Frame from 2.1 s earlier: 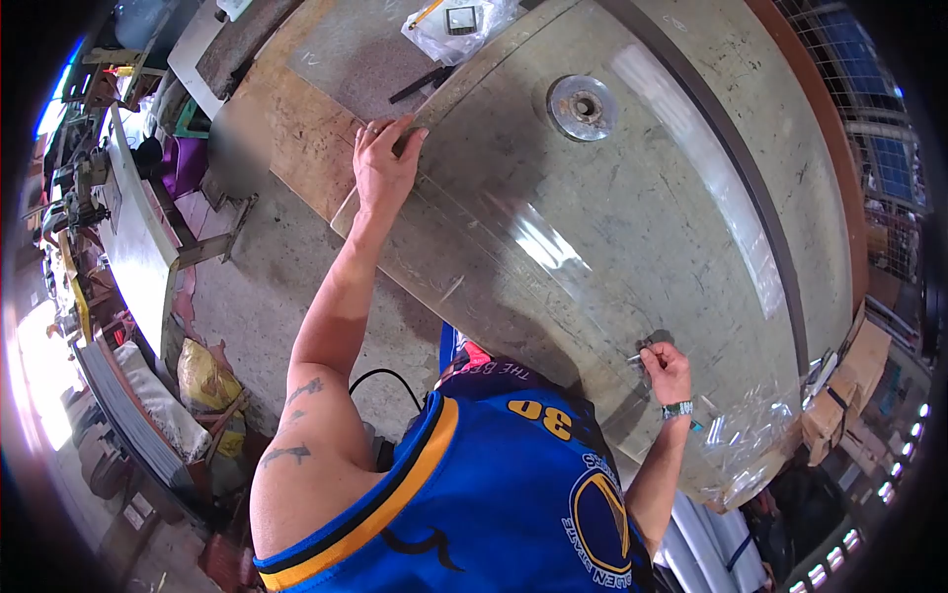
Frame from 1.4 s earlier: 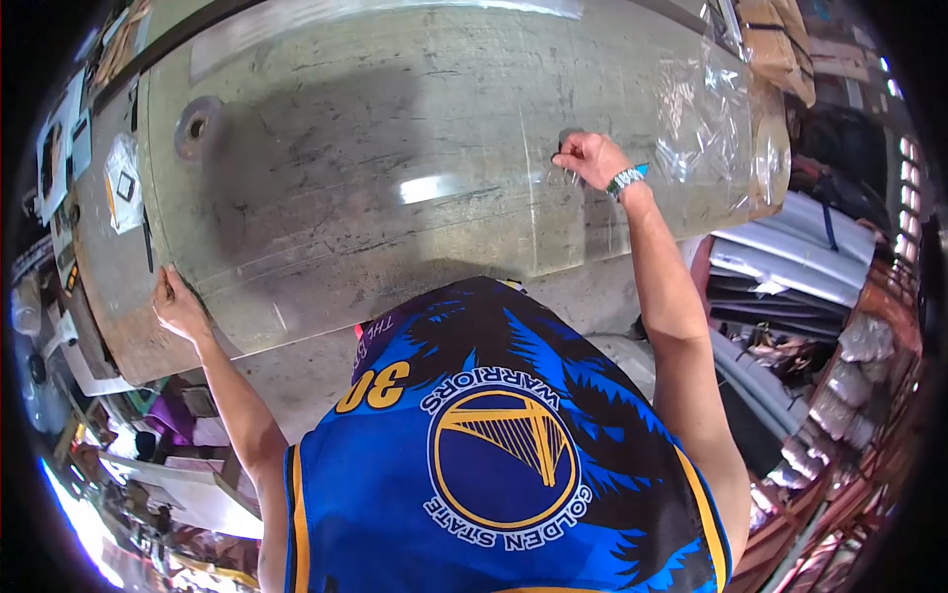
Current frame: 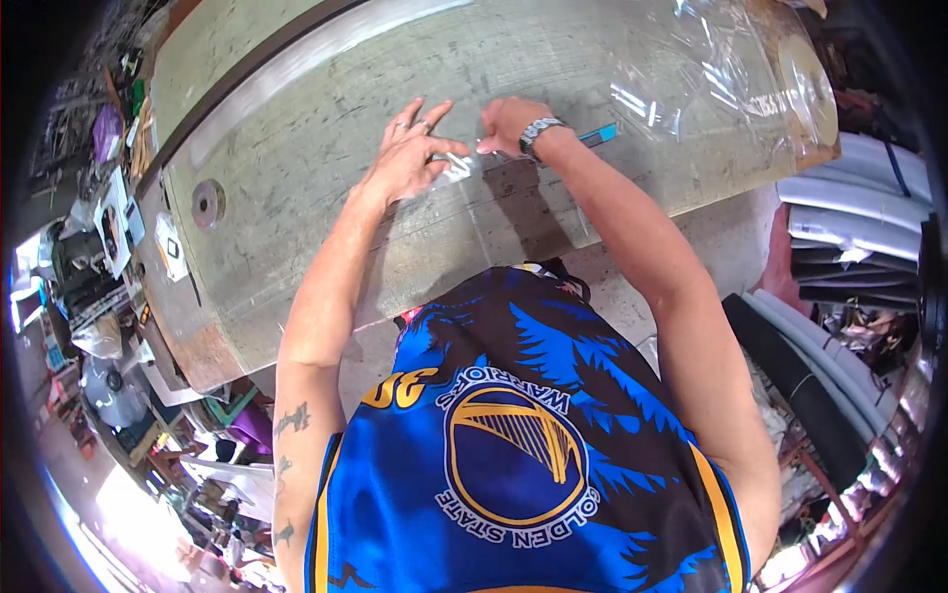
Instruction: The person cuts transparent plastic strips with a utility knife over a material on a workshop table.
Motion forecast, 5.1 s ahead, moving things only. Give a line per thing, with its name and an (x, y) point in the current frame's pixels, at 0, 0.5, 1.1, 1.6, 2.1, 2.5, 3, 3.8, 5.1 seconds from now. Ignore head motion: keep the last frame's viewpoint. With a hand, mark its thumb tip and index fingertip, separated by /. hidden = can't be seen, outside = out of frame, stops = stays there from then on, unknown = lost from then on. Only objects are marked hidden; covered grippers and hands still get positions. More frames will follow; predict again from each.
blue utility knife: (585, 142) (579, 147) (562, 215) (506, 189) (495, 183) (491, 185) (509, 217) (530, 179) (544, 178)
clear plastic strip piece: (338, 215) (346, 213) (312, 230) (312, 232) (309, 231) (307, 229) (311, 234) (309, 249) (280, 63)
right hand: (481, 150)/(492, 130) (580, 159)/(578, 151) (533, 195)/(539, 192) (468, 177)/(472, 179) (457, 170)/(463, 167) (453, 171)/(457, 165) (468, 211)/(474, 209) (510, 187)/(506, 161) outside

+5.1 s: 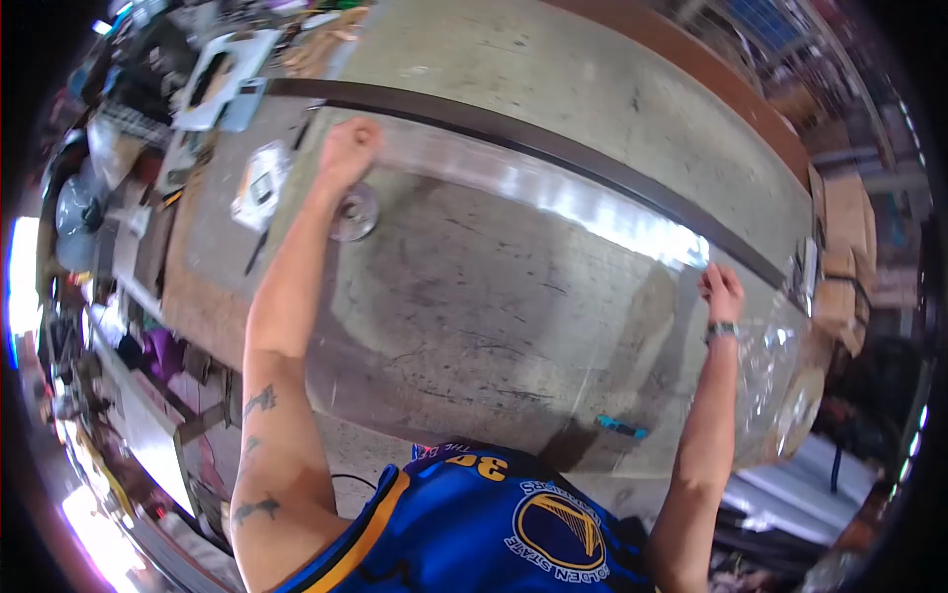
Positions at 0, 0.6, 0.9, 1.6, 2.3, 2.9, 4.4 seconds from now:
blue utility knife: (622, 427) (622, 427) (622, 427) (603, 422) stops
clear plastic strip piece: (551, 190) (542, 184) (550, 186) (604, 231) hidden hidden hidden
clear plastic strip piece: hidden hidden hidden (684, 403) (740, 446) (717, 443) (368, 356)
long tangled clear plastic film: (764, 371) (764, 371) (764, 371) (764, 371) (770, 417) (795, 435) (727, 390)
left hand: (376, 139)/(376, 133) (365, 136)/(360, 126) (367, 134)/(362, 124) (630, 400)/(643, 369) (709, 407)/(704, 408) (619, 521)/(620, 427) (283, 326)/(280, 320)
right hand: (710, 264)/(708, 269) (678, 256)/(684, 255) (684, 261)/(690, 258) (612, 441)/(620, 430) (698, 432)/(735, 415) (612, 496)/(620, 471) (512, 357)/(515, 355)

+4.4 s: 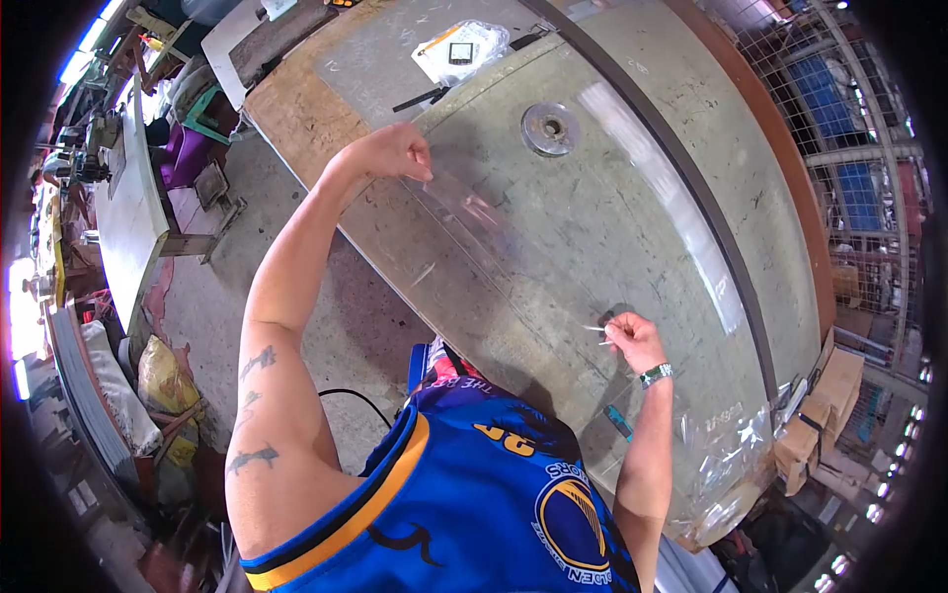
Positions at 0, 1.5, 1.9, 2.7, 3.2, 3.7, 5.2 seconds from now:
clear plastic strip piece: (508, 255) (491, 209) (553, 283) (575, 299) (596, 324) (612, 332) (563, 299)
long tangled clear plastic film: (726, 442) (724, 441) (719, 439) (712, 450) stops
left hand: (426, 177)/(422, 170) (420, 128)/(411, 118) (423, 128)/(415, 120) (421, 127)/(410, 119) (615, 277)/(623, 255) (625, 380)/(641, 393) (623, 370)/(641, 386)
right hand: (606, 327)/(608, 328) (604, 342)/(608, 338) (639, 388)/(642, 388) (646, 392)/(654, 397) (644, 393)/(651, 395) (641, 390)/(651, 388) (640, 413)/(629, 409)

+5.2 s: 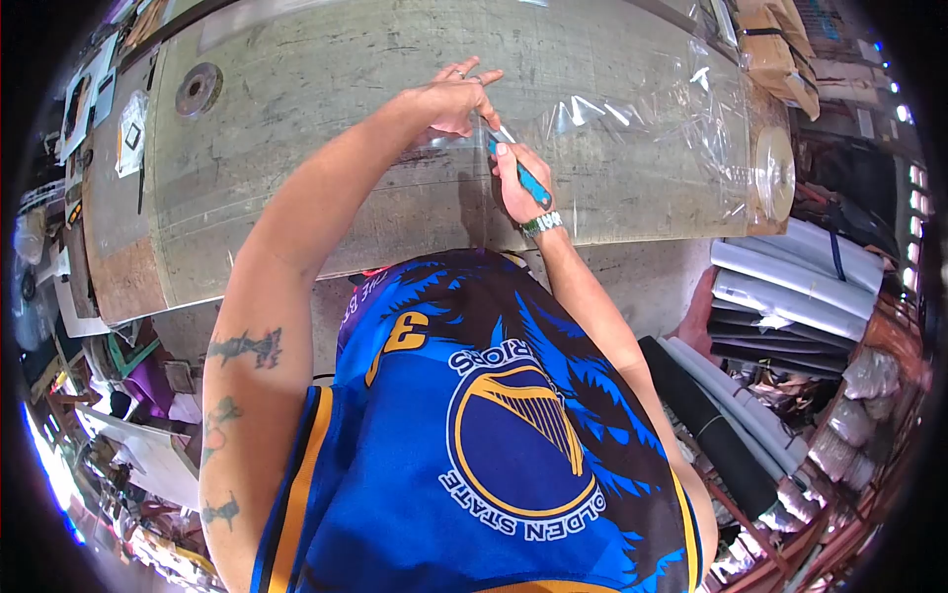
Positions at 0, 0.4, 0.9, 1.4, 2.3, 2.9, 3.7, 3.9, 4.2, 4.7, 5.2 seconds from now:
blue utility knife: (523, 175) (516, 161) (506, 156) (588, 124) (533, 127) (533, 127) (533, 127) (533, 127) (533, 127) (533, 127) (528, 113)
clear plastic strip piece: (308, 156) (308, 148) (307, 154) (324, 145) (275, 192) (348, 19) outside outside outside outside outside
left hand: (458, 131)/(496, 124) (458, 132)/(497, 124) (458, 133)/(496, 124) (443, 147)/(497, 129) (443, 161)/(441, 148) (189, 93)/(188, 88) (207, 36)/(195, 36) (208, 39)/(201, 37) (204, 37)/(200, 35) (196, 38)/(194, 34) (274, 11)/(266, 5)
right hand: (503, 147)/(499, 155) (494, 134)/(494, 141) (487, 140)/(491, 143) (577, 137)/(581, 128) (455, 158)/(453, 153) outside/(598, 1) outside outside/(563, 3) (554, 1)/outside (560, 4)/outside (530, 138)/(543, 126)

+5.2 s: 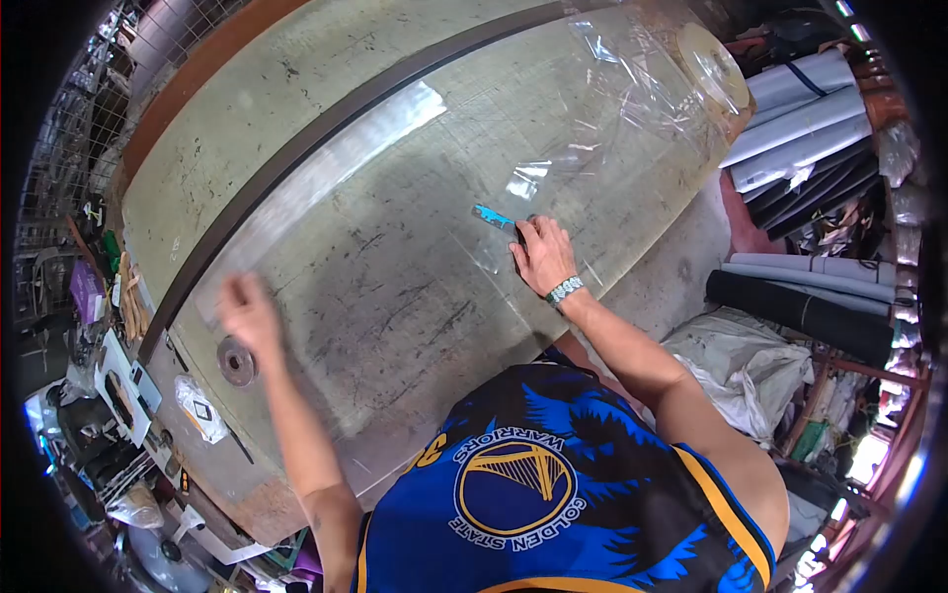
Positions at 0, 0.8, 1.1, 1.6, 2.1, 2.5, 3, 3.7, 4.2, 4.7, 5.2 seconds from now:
blue utility knife: (501, 221) (558, 236) (561, 232) stops
clear plastic strip piece: (555, 166) (554, 161) (526, 274) (507, 320) (462, 337) (373, 394) (315, 417) (300, 425) (299, 426) (321, 398) (359, 362)
long tangled clear plastic film: (630, 92) (652, 92) (652, 123) (663, 122) (676, 145) (603, 121) (582, 131) (572, 146) (582, 142) (592, 120) (612, 101)
left hand: (249, 279)/(237, 276) (488, 201)/(483, 204) (490, 285)/(484, 279) (446, 361)/(400, 347) (468, 381)/(456, 373) (325, 454)/(321, 452) (263, 452)/(255, 458) (260, 453)/(252, 461) (258, 454)/(249, 460) (259, 450)/(252, 453) (260, 450)/(254, 453)
right hand: (518, 246)/(520, 229) (585, 229)/(577, 219) (529, 259)/(502, 227) (534, 282)/(528, 278) (493, 279)/(492, 273) (454, 279)/(461, 274) (405, 313)/(411, 311) (388, 326)/(392, 321) (391, 325)/(396, 321) (431, 293)/(436, 285) (504, 232)/(509, 222)

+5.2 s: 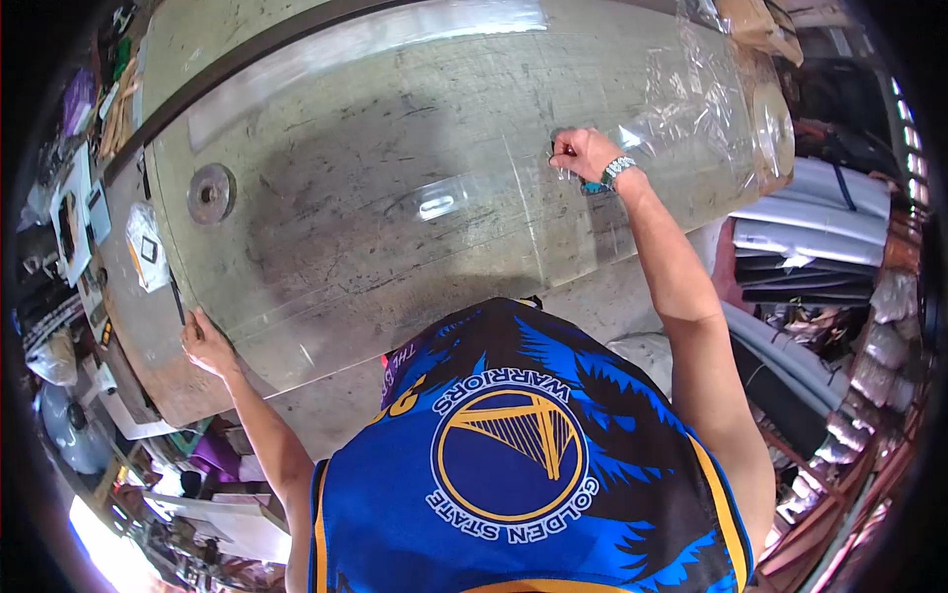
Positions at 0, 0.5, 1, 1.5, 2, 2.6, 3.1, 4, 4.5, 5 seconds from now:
blue utility knife: (595, 187) (595, 187) (595, 187) (595, 187) (613, 192) (608, 240) (556, 204) (544, 195) (612, 154) (563, 166)
clear plastic strip piece: (355, 231) (367, 220) (357, 219) (388, 210) (386, 205) (351, 229) (346, 227) (344, 221) (363, 238) (350, 263)
long tangled clear plastic film: (686, 104) (702, 124) (708, 130) (715, 132) (706, 132) stops
left hand: (198, 310)/(190, 313) (197, 310)/(189, 312) (472, 192)/(487, 163) (503, 184)/(535, 167) (499, 183)/(534, 168) (496, 180)/(529, 164) (494, 179)/(529, 162) (492, 177)/(525, 159) (491, 200)/(531, 173) (489, 235)/(480, 215)
right hand: (554, 162)/(561, 155) (557, 163)/(567, 153) (552, 162)/(563, 149) (552, 163)/(558, 147) (621, 201)/(624, 192) (593, 226)/(588, 226) (538, 187)/(536, 182) (531, 185)/(532, 187) (606, 172)/(606, 158) (562, 189)/(568, 165)

